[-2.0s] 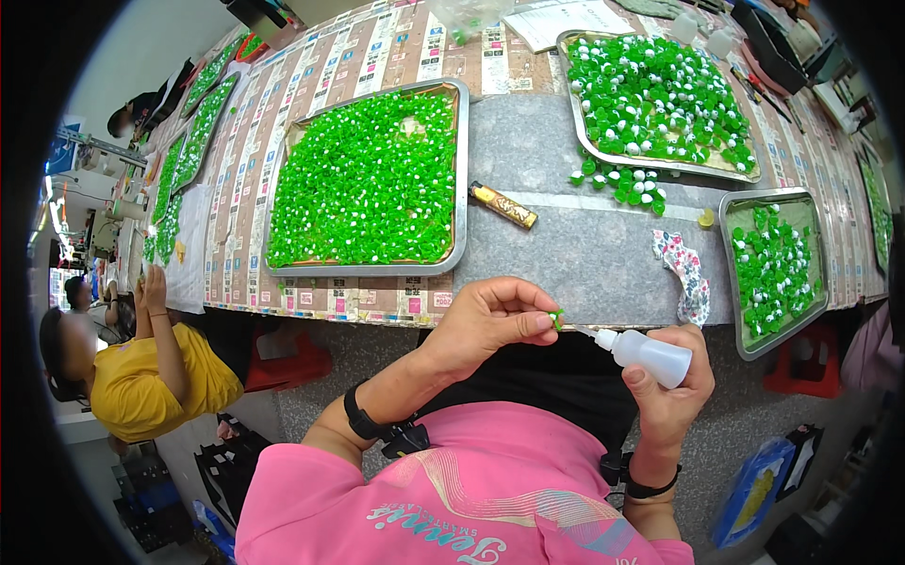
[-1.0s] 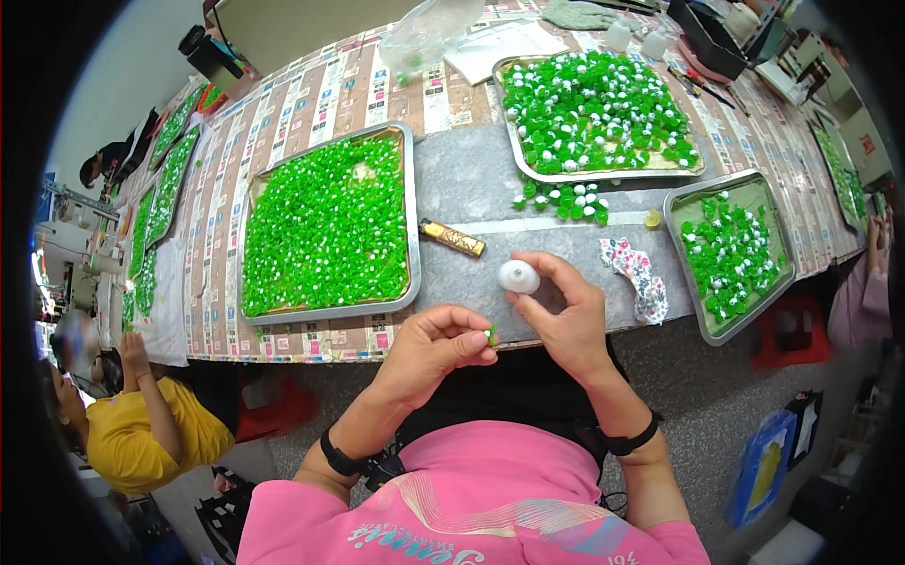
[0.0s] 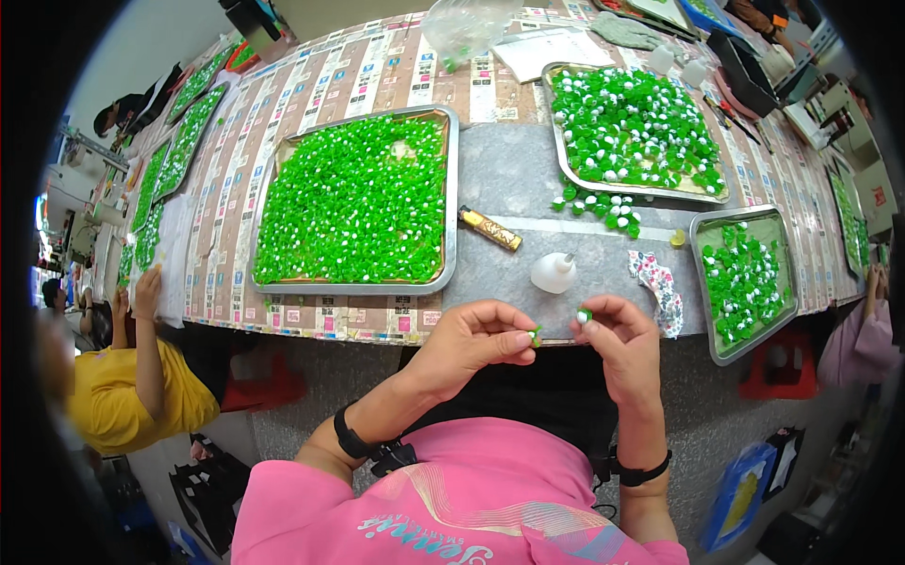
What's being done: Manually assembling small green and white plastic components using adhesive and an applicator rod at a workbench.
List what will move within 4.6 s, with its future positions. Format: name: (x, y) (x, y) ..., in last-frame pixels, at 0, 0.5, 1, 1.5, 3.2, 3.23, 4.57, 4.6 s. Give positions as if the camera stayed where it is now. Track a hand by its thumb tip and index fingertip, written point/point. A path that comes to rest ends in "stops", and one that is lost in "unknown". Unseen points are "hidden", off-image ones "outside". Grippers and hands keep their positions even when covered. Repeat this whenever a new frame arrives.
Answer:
small green figurine body: (536, 336) (544, 348) (545, 351) (551, 353) (555, 377) stops
green and white figurine head: (584, 315) (555, 349) (555, 352) stops
left hand: (523, 336)/(528, 327) (534, 347)/(538, 337) (537, 352)/(541, 346) (541, 358)/(544, 350) (549, 366)/(561, 349) stops
right hand: (585, 325)/(585, 307) (558, 360)/(557, 341) (559, 363)/(560, 347) (560, 366)/(564, 349) (569, 369)/(575, 347) stops

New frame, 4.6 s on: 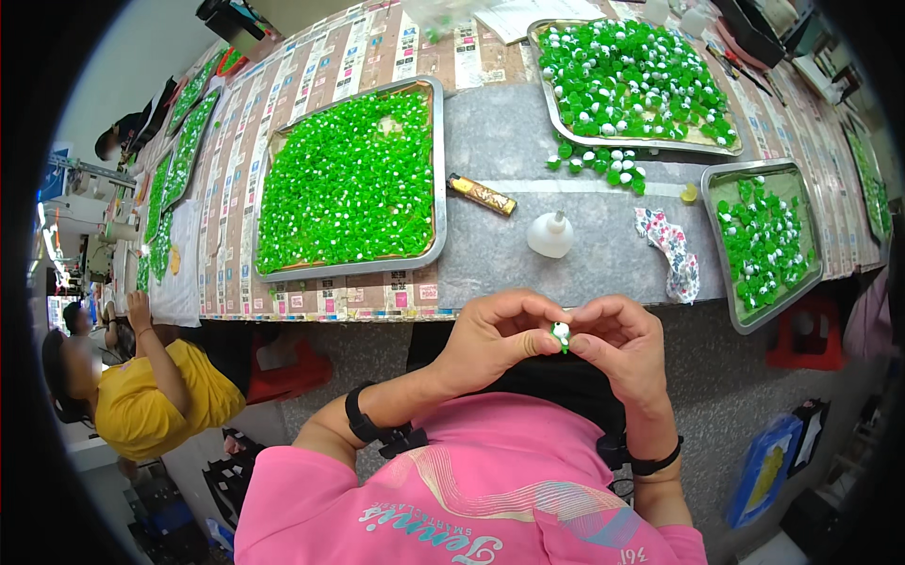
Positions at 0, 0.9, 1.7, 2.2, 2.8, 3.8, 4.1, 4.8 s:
green and white figurine head: (561, 329) (564, 322) (775, 290) hidden hidden hidden hidden hidden
handful of green and white figurine heads: hidden hidden hidden hidden hidden (654, 66) (645, 73) (634, 115)
left hand: (555, 342)/(561, 321) (549, 327)/(555, 311) (431, 267)/(433, 266) (442, 276)/(440, 272) (451, 280)/(445, 276) (473, 278)/(466, 276) (474, 285)/(469, 280) (473, 275)/(468, 273)
right hand: (574, 340)/(579, 316) (583, 330)/(579, 323) (762, 264)/(773, 258) (750, 233)/(762, 212) (627, 198)/(657, 163) (623, 56)/(647, 39) (628, 69)/(643, 61) (621, 120)/(627, 104)

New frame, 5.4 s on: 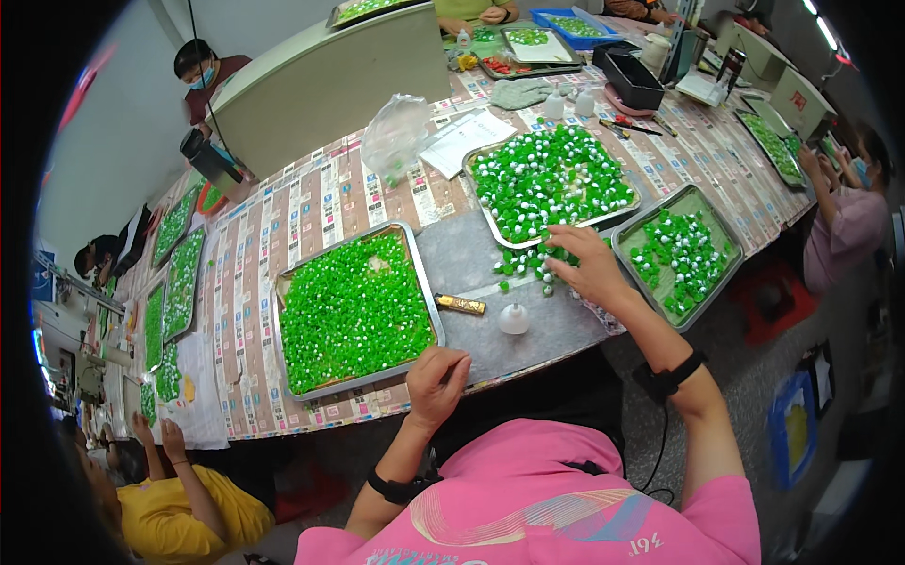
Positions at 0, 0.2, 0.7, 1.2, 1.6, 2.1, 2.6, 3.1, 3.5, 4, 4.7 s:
translucent glue bottle: (513, 319) (513, 319) (513, 319) (513, 319) (513, 319) (513, 319) (513, 319) (513, 319) (529, 321) (576, 324) (570, 324)
small green figurine body: hidden hidden hidden hidden hidden hidden hidden (425, 326) (469, 332) (490, 337) (494, 335)
floral cloth: (605, 316) (605, 316) (605, 316) (615, 300) (609, 294) (619, 299) (616, 292) stops
left hand: (467, 360)/(463, 358) (466, 360)/(462, 359) (446, 357)/(444, 354) (420, 339)/(417, 338) (386, 327)/(384, 326) (367, 325)/(364, 317) (394, 336)/(392, 323) (416, 326)/(420, 321) (455, 328)/(464, 323) (482, 339)/(491, 330) (487, 339)/(495, 329)
right hand: (555, 260)/(555, 243) (571, 272)/(567, 257) (594, 292)/(591, 276) (622, 298)/(622, 285) (626, 298)/(622, 286) (623, 301)/(625, 287) (571, 327)/(564, 313) (531, 345)/(530, 301) (523, 337)/(521, 302) (557, 346)/(578, 318) (553, 345)/(573, 318)

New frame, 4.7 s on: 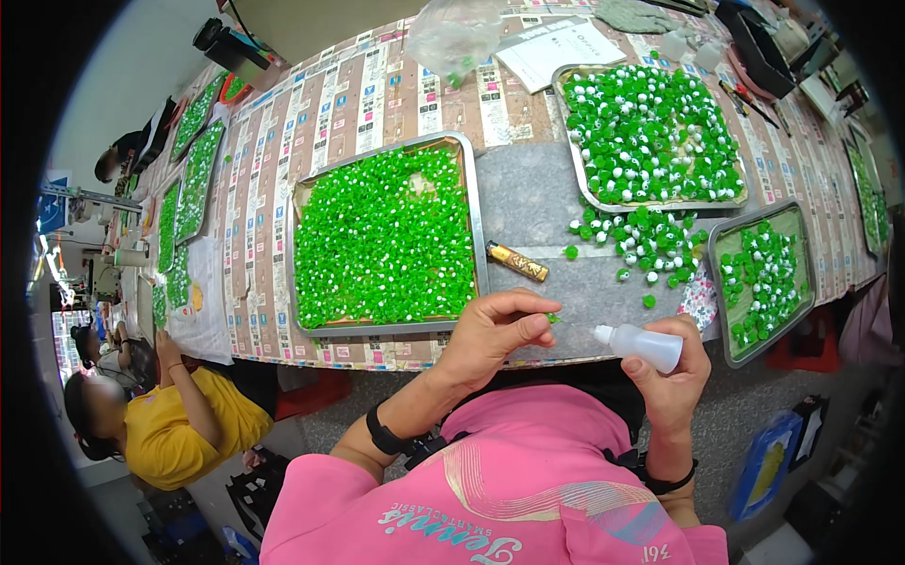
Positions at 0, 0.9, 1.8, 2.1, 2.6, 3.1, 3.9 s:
translucent glue bottle: (646, 346) (649, 344) (646, 348) (641, 348) (583, 297) (570, 290) (570, 290)
small green figurine body: (552, 318) (556, 316) (557, 325) (557, 326) (513, 312) (514, 318) (579, 352)
green and white figurine head: (622, 274) (622, 274) (622, 274) (622, 274) (622, 274) (621, 276) (595, 352)
left hand: (542, 321)/(554, 310) (543, 312)/(556, 318) (547, 318)/(561, 316) (548, 319)/(561, 317) (504, 305)/(519, 302) (505, 312)/(517, 309) (566, 348)/(575, 340)
right hand: (619, 363)/(649, 332) (622, 360)/(652, 330) (618, 363)/(648, 335) (615, 361)/(645, 335) (573, 314)/(587, 286) (633, 293)/(628, 270) (600, 365)/(599, 344)

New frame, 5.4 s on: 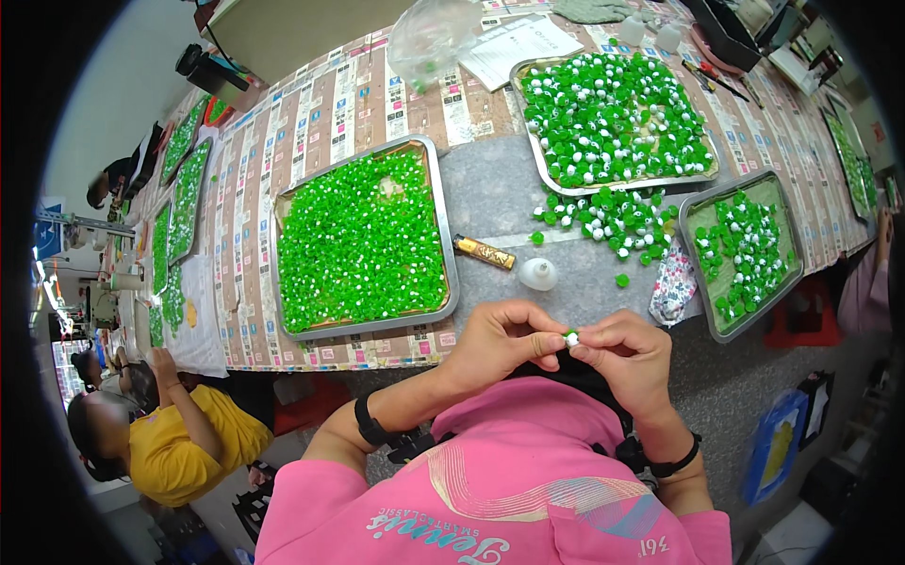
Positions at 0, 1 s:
green and white figurine head: (573, 339) (593, 339)
right hand: (577, 351)/(582, 340) (596, 350)/(599, 337)

